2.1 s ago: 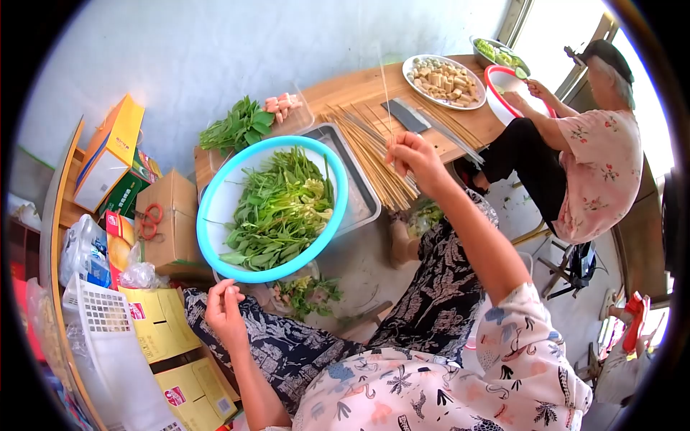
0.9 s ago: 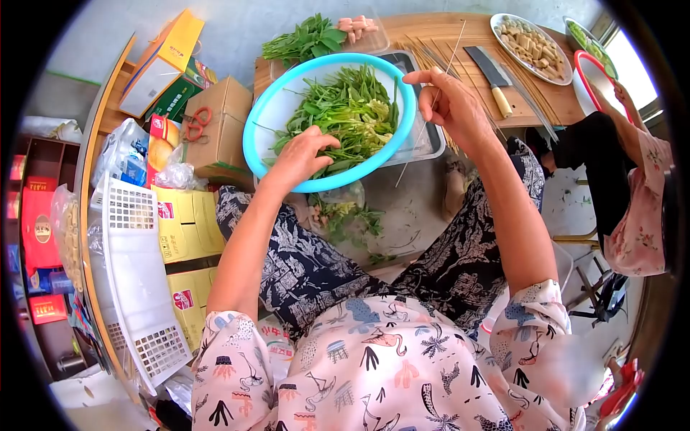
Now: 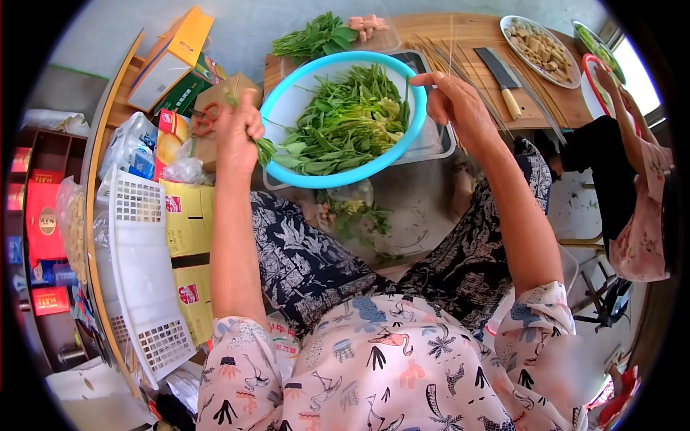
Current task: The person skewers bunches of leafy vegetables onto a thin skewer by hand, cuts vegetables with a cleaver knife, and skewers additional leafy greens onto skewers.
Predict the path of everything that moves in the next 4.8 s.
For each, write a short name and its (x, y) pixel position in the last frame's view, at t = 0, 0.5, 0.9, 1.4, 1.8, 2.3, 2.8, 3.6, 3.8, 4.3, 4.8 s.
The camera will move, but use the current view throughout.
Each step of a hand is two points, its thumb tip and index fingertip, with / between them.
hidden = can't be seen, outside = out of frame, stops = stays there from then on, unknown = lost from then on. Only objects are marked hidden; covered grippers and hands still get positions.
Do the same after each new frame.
thin metal skewer: (452, 97) (441, 97) (442, 96) (437, 95) (428, 103) (393, 182) (366, 210) (370, 249) (371, 251) (371, 240) (365, 251)
bunch of leafy green stems: (257, 142) (322, 158) (328, 147) (274, 130) (305, 126) (308, 180) (322, 235) (309, 242) (312, 245) (313, 244) (317, 250)
left hand: (245, 98)/(253, 94) (359, 165)/(359, 147) (344, 142)/(337, 134) (244, 89)/(254, 92) (279, 75)/(286, 78) (259, 148)/(275, 145) (336, 203)/(336, 193) (308, 202)/(317, 195) (313, 207)/(322, 201) (308, 203)/(315, 196) (307, 207)/(318, 198)
right hand: (442, 75)/(416, 87) (435, 81)/(412, 93) (436, 80)/(413, 94) (430, 84)/(413, 96) (407, 79)/(394, 77) (380, 162)/(374, 167) (350, 193)/(347, 196) (361, 248)/(366, 268) (357, 247)/(357, 260) (367, 248)/(355, 220) (369, 258)/(348, 224)

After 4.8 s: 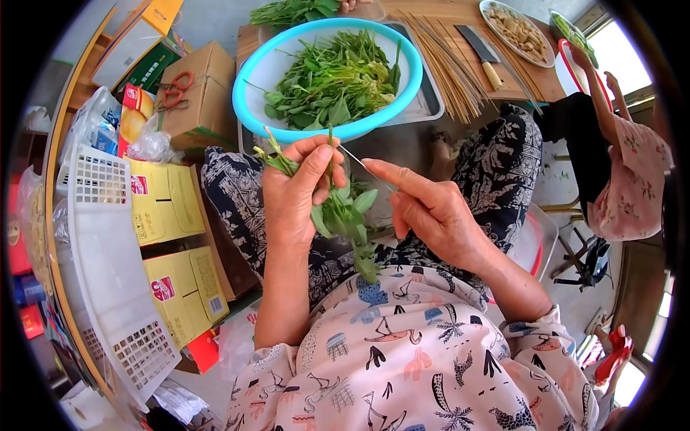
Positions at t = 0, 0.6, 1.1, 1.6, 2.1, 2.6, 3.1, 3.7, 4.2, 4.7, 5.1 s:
thin metal skewer: (397, 195) (398, 194) (399, 193) (410, 165) (407, 162) (413, 158) (415, 167) (407, 193) stops
bunch of leafy green stems: (334, 201) (336, 202) (338, 203) (326, 183) (346, 181) (353, 189) (338, 194) (341, 198) stops

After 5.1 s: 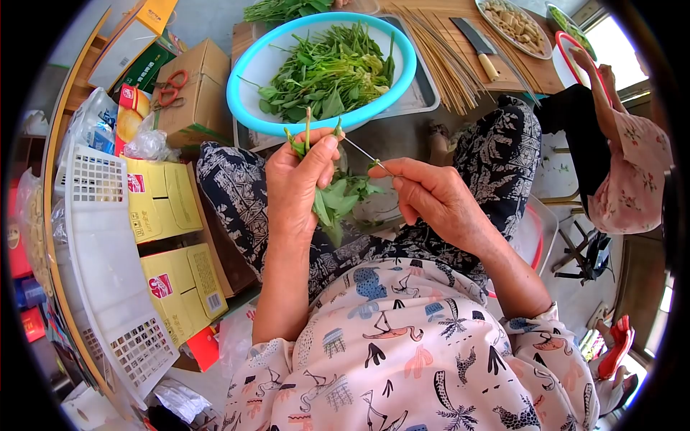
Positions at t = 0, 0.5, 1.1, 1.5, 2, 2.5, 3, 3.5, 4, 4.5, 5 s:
thin metal skewer: (401, 183) (401, 184) (400, 187) (396, 185) (413, 158) (409, 147) (406, 145) (407, 169) (397, 149) (387, 160) (377, 186)
bunch of leafy green stems: (332, 192) (333, 192) (332, 192) (339, 194) (352, 169) (361, 139) (359, 146) (345, 166) (346, 141) (344, 149) (323, 180)
left hand: (330, 139)/(334, 132) (331, 140)/(332, 133) (333, 146)/(335, 138) (347, 154)/(349, 148) (329, 141)/(343, 143) (370, 160)/(377, 164) (372, 154)/(370, 147) (333, 142)/(336, 137) (359, 156)/(355, 151) (332, 145)/(330, 147) (293, 137)/(301, 131)
right hand: (402, 184)/(382, 179) (402, 185)/(383, 179) (401, 188)/(381, 184) (397, 185)/(376, 182) (405, 155)/(392, 161) (388, 144)/(388, 147) (384, 143)/(383, 146) (401, 166)/(388, 168) (375, 151)/(379, 148) (364, 174)/(374, 171) (379, 186)/(371, 190)

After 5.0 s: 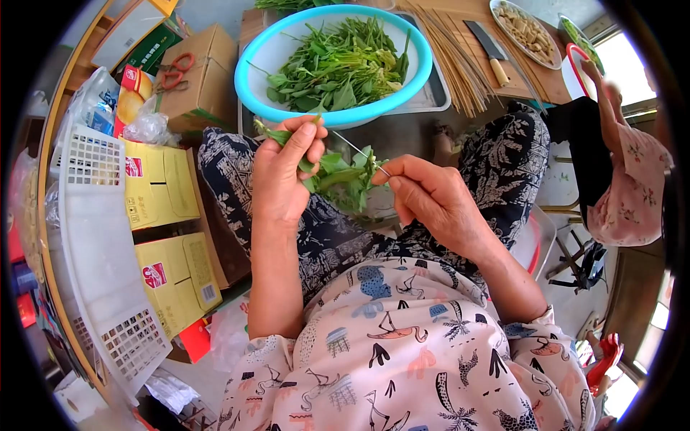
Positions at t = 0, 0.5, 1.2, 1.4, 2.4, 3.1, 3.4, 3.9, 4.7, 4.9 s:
thin metal skewer: (395, 182) (396, 178) (396, 177) (395, 177) (389, 156) (412, 137) (420, 133) (433, 146) (419, 167) (418, 167)
bunch of leafy green stems: (337, 172) (341, 172) (342, 172) (342, 173) (354, 159) (366, 133) (376, 119) (389, 134) (383, 156) (382, 156)
left hand: (308, 125)/(316, 120) (321, 127)/(333, 124) (322, 128)/(335, 126) (322, 128)/(334, 127) (353, 144)/(349, 128) (361, 149)/(355, 119) (383, 141)/(380, 129) (361, 125)/(364, 121) stops
right hand: (397, 183)/(387, 186) (395, 175)/(384, 178) (396, 174)/(382, 178) (395, 175)/(381, 178) (386, 158)/(379, 165) (392, 129)/(390, 137) (401, 126)/(401, 133) (432, 142)/(416, 148) (421, 168)/(409, 170) (420, 168)/(408, 170)

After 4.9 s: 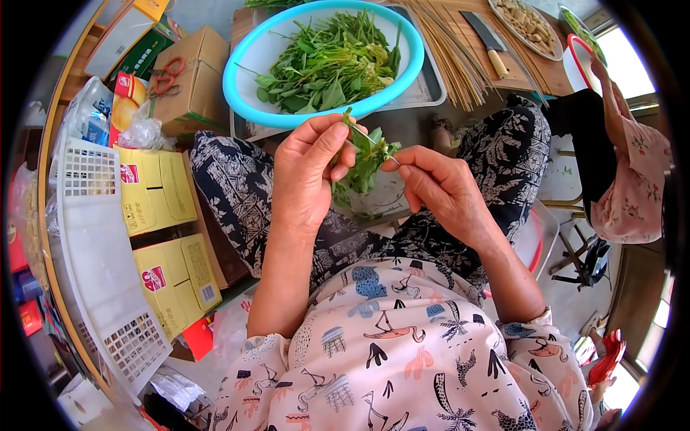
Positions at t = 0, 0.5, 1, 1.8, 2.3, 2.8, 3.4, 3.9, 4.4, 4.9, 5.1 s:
thin metal skewer: (404, 169) (404, 169) (405, 170) (401, 169) (404, 161) (437, 147) (445, 132) (441, 132) (443, 131) stops
bunch of leafy green stems: (365, 159) (364, 162) (362, 162) (359, 164) (371, 158) (404, 136) (419, 120) (420, 119) (423, 120) stops
bunch of leafy green stems: hidden hidden hidden hidden hidden hidden (329, 83) (314, 83) (273, 68) (288, 65) (278, 67)
left hand: (338, 124)/(348, 119) (339, 125)/(350, 120) (340, 126)/(348, 121) (339, 134)/(345, 131) (372, 140)/(376, 136) (338, 77)/(344, 74) (342, 73)/(341, 63) (317, 66)/(313, 64) (252, 38)/(257, 41) (274, 30)/(275, 29) (302, 38)/(300, 31)
right hand: (406, 170)/(394, 172) (406, 171)/(394, 173) (407, 171)/(395, 173) (404, 172)/(392, 174) (407, 161)/(397, 173) (439, 144)/(427, 155) (448, 126)/(435, 134) (443, 127)/(431, 135) unknown

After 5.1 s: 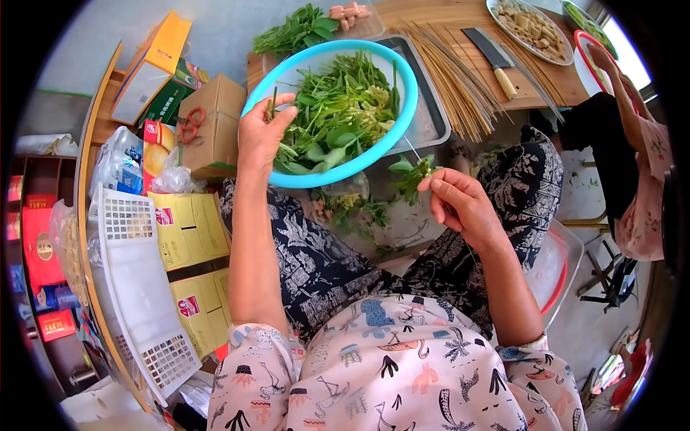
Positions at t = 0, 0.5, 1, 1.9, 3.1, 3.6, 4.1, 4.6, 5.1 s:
thin metal skewer: (433, 183) (451, 178) (489, 187) (486, 188) (384, 211) (377, 235) (371, 241) (365, 242) (367, 246)
bunch of leafy green stems: (413, 176) (429, 164) (447, 160) (453, 167) (352, 189) (351, 220) (347, 224) (342, 225) (340, 230)
bunch of leafy green stems: (275, 135) (264, 122) (279, 152) (290, 211) (331, 244) (320, 245) (320, 245) (317, 246) (309, 247)
left hand: (291, 106)/(291, 95) (281, 89)/(290, 89) (307, 119)/(316, 117) (226, 139)/(277, 127) (350, 220)/(358, 211) (312, 204)/(320, 198) (311, 205)/(317, 198) (306, 207)/(314, 201) (307, 213)/(311, 204)
right hand: (436, 180)/(423, 188) (451, 172)/(438, 174) (490, 165)/(476, 165) (492, 168)/(474, 169) (362, 206)/(361, 207) (375, 237)/(368, 241) (370, 245)/(364, 248) (365, 247)/(359, 249) (365, 247)/(359, 249)

